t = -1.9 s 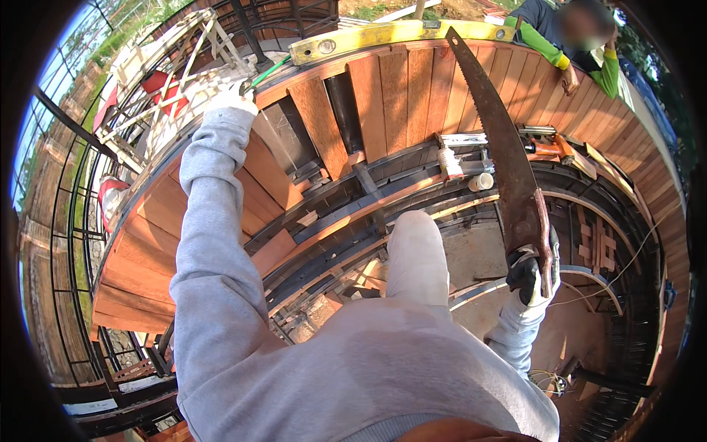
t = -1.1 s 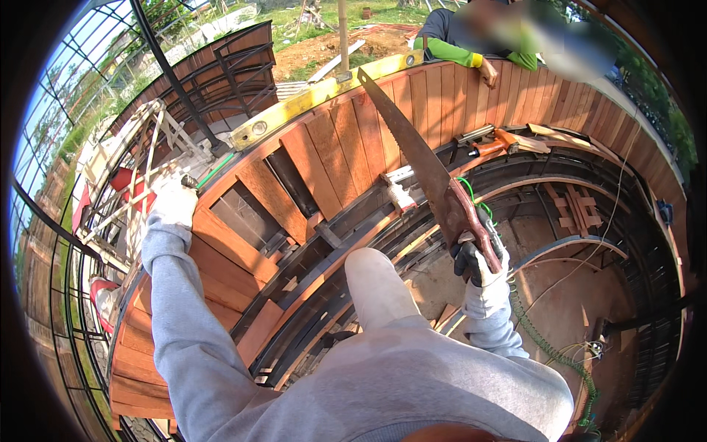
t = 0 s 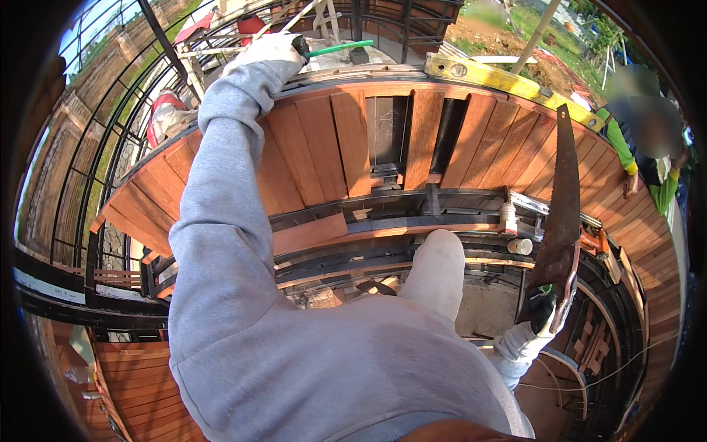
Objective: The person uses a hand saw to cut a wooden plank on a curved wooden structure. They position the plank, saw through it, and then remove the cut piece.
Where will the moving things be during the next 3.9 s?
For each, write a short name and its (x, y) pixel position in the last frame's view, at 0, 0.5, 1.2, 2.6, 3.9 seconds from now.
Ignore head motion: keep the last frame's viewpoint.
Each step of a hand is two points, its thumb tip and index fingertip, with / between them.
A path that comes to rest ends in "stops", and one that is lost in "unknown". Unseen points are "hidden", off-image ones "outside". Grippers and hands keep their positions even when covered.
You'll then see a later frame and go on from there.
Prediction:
hand saw with reddish handle: (563, 221) (551, 194) (549, 198) (537, 202) (456, 184)
reddish wooden plank: (423, 138) (423, 138) (423, 138) (427, 138) (346, 89)
green pencil: (338, 48) (253, 92) (254, 92) (240, 97) (240, 97)
left hand: (298, 51)/(297, 50) (214, 102)/(212, 102) (218, 98)/(213, 97) (406, 108)/(408, 98) (391, 99)/(388, 58)
right hand: (553, 303)/(566, 287) (550, 295)/(562, 277) (547, 297)/(559, 278) (535, 309)/(544, 283) (463, 280)/(468, 263)

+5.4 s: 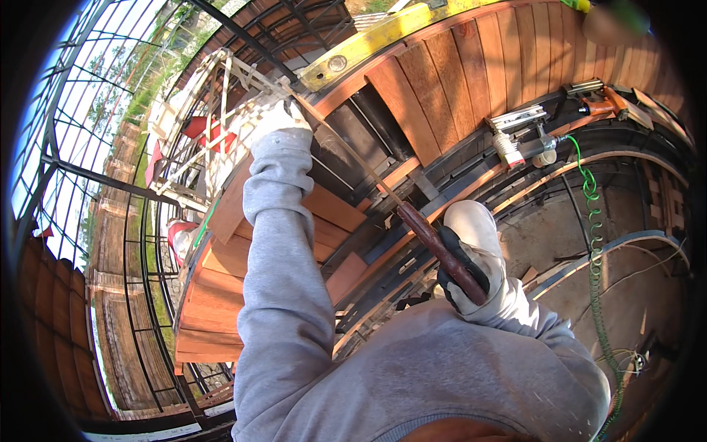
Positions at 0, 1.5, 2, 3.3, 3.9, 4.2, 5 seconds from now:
hand saw with reddish handle: (387, 190) (379, 152) (376, 145) (378, 133) (362, 127) (390, 148) (396, 158)
left hand: (294, 105)/(284, 103) (302, 105)/(291, 105) (306, 105)/(295, 108) (310, 127)/(286, 109) stops
right hand: (446, 286)/(440, 244) (443, 234)/(451, 178) (434, 225)/(437, 173) (447, 207)/(447, 181) (435, 192)/(433, 166) (459, 231)/(452, 208) (462, 232)/(467, 188)

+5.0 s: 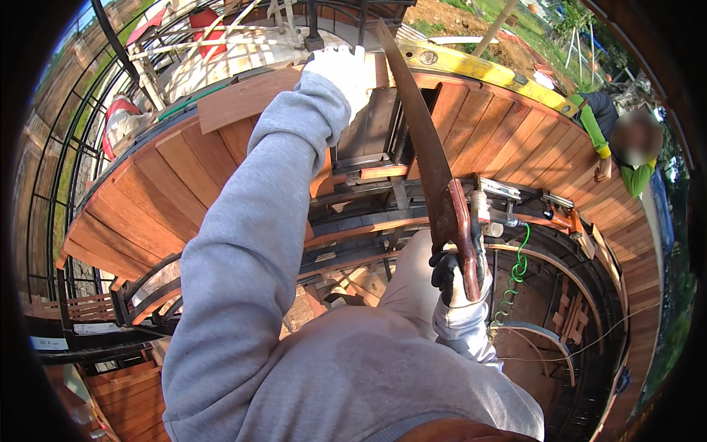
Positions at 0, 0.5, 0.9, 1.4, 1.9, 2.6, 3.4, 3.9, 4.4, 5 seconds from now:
hand saw with reddish handle: (431, 160) (440, 149) (431, 148) (429, 145) (434, 142) (433, 151) (423, 134) (424, 133) (400, 126) (525, 228)
reddish wooden plank: (282, 86) (283, 84) (283, 85) (282, 87) (285, 86) (281, 87) (284, 85) (285, 83) (274, 82) (344, 134)
left hand: (360, 82)/(352, 54) (358, 82)/(351, 55) (362, 84)/(354, 53) (360, 81)/(354, 50) (364, 82)/(366, 47) (362, 84)/(365, 48) (364, 81)/(357, 51) (364, 83)/(359, 50) (360, 90)/(353, 52) (418, 151)/(414, 99)
right hand: (456, 248)/(467, 217) (458, 251)/(468, 214) (453, 243)/(458, 218) (452, 238)/(458, 209) (464, 231)/(460, 207) (457, 245)/(458, 216) (448, 225)/(445, 205) (442, 226)/(443, 209) (417, 212)/(437, 177) (527, 311)/(511, 295)

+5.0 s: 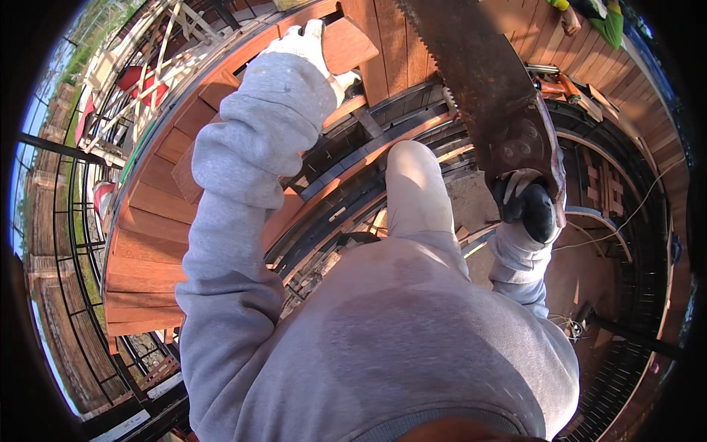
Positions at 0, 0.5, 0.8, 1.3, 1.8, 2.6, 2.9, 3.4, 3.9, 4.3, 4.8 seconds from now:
hand saw with reddish handle: (492, 94) (484, 169) (503, 180) (528, 179) (511, 144) (545, 145) (546, 196) (554, 165) (516, 115) (527, 128) (533, 111)
reddish wooden plank: (265, 97) (294, 207) (294, 201) (294, 201) (310, 146) (539, 227) (558, 254) (553, 222) (532, 179) (536, 184) (520, 184)
yellow spirit level: outside outside outside outside outside outside outside outside (222, 41) (219, 53) (213, 53)
left hand: (343, 73)/(313, 30) (369, 170)/(351, 143) (364, 174)/(351, 146) (362, 175)/(347, 149) (374, 127)/(339, 79) (523, 161)/(534, 76) outside (218, 1)/outside (128, 146)/(114, 133) (138, 156)/(124, 141) (197, 105)/(183, 75)
right hand: (539, 188)/(512, 175) (534, 241)/(535, 208) (536, 262)/(545, 226) (556, 276)/(571, 235) (557, 245)/(562, 206) (501, 255)/(518, 239) (527, 274)/(555, 266) (524, 248)/(554, 233) (510, 212)/(535, 190) (510, 222)/(534, 194) (501, 233)/(537, 198)

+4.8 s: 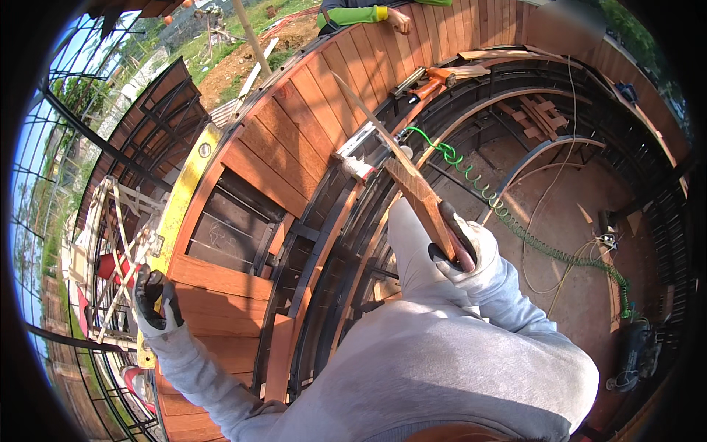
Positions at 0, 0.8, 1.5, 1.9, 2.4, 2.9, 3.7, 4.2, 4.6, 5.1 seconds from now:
hand saw with reddish handle: (392, 147) (438, 192) (491, 150) (415, 118) (383, 84) (365, 65) (328, 70) stops
reddish wooden plank: (423, 208) (286, 272) (313, 280) (294, 306) (282, 165) (257, 117) stops
left hand: (174, 290)/(154, 271) (295, 259)/(264, 237) (329, 279)/(310, 258) (295, 295)/(272, 279) (308, 153)/(269, 127) (290, 94)/(269, 83) (294, 95)/(267, 85) (293, 97)/(263, 87) (293, 95)/(267, 82) (293, 99)/(263, 86)
right hand: (438, 254)/(442, 208) (466, 265)/(472, 224) (539, 240)/(546, 192) (478, 187)/(476, 144) (438, 116)/(433, 93) (422, 88)/(412, 72) (388, 88)/(374, 77) (383, 95)/(368, 72) stops

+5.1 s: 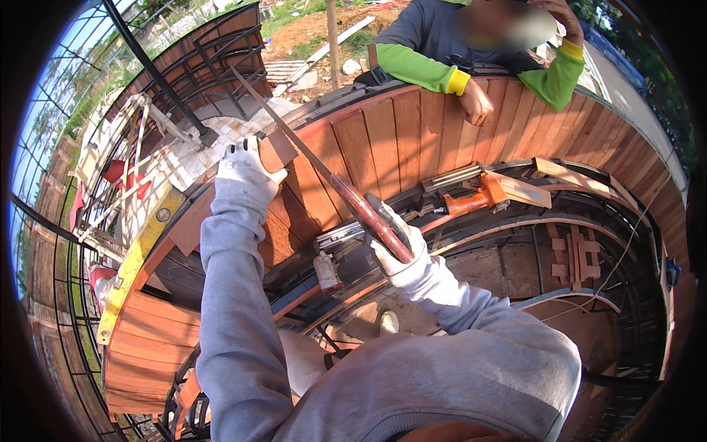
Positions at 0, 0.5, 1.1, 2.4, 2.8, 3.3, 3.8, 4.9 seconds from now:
hand saw with reddish handle: (326, 172) (324, 171) (336, 170) (349, 175) (346, 171) (345, 168) (344, 176) (347, 154)
left hand: (280, 173)/(252, 139) (283, 168)/(256, 136) (284, 159)/(257, 128) (287, 162)/(261, 131) (287, 163)/(260, 129) (287, 166)/(259, 130) (286, 164)/(261, 134) (291, 161)/(262, 135)
right hand: (373, 244)/(374, 203) (370, 240)/(373, 202) (382, 235)/(385, 199) (397, 252)/(403, 215) (392, 244)/(397, 213) (389, 249)/(397, 210) (388, 249)/(396, 209) (403, 228)/(409, 200)

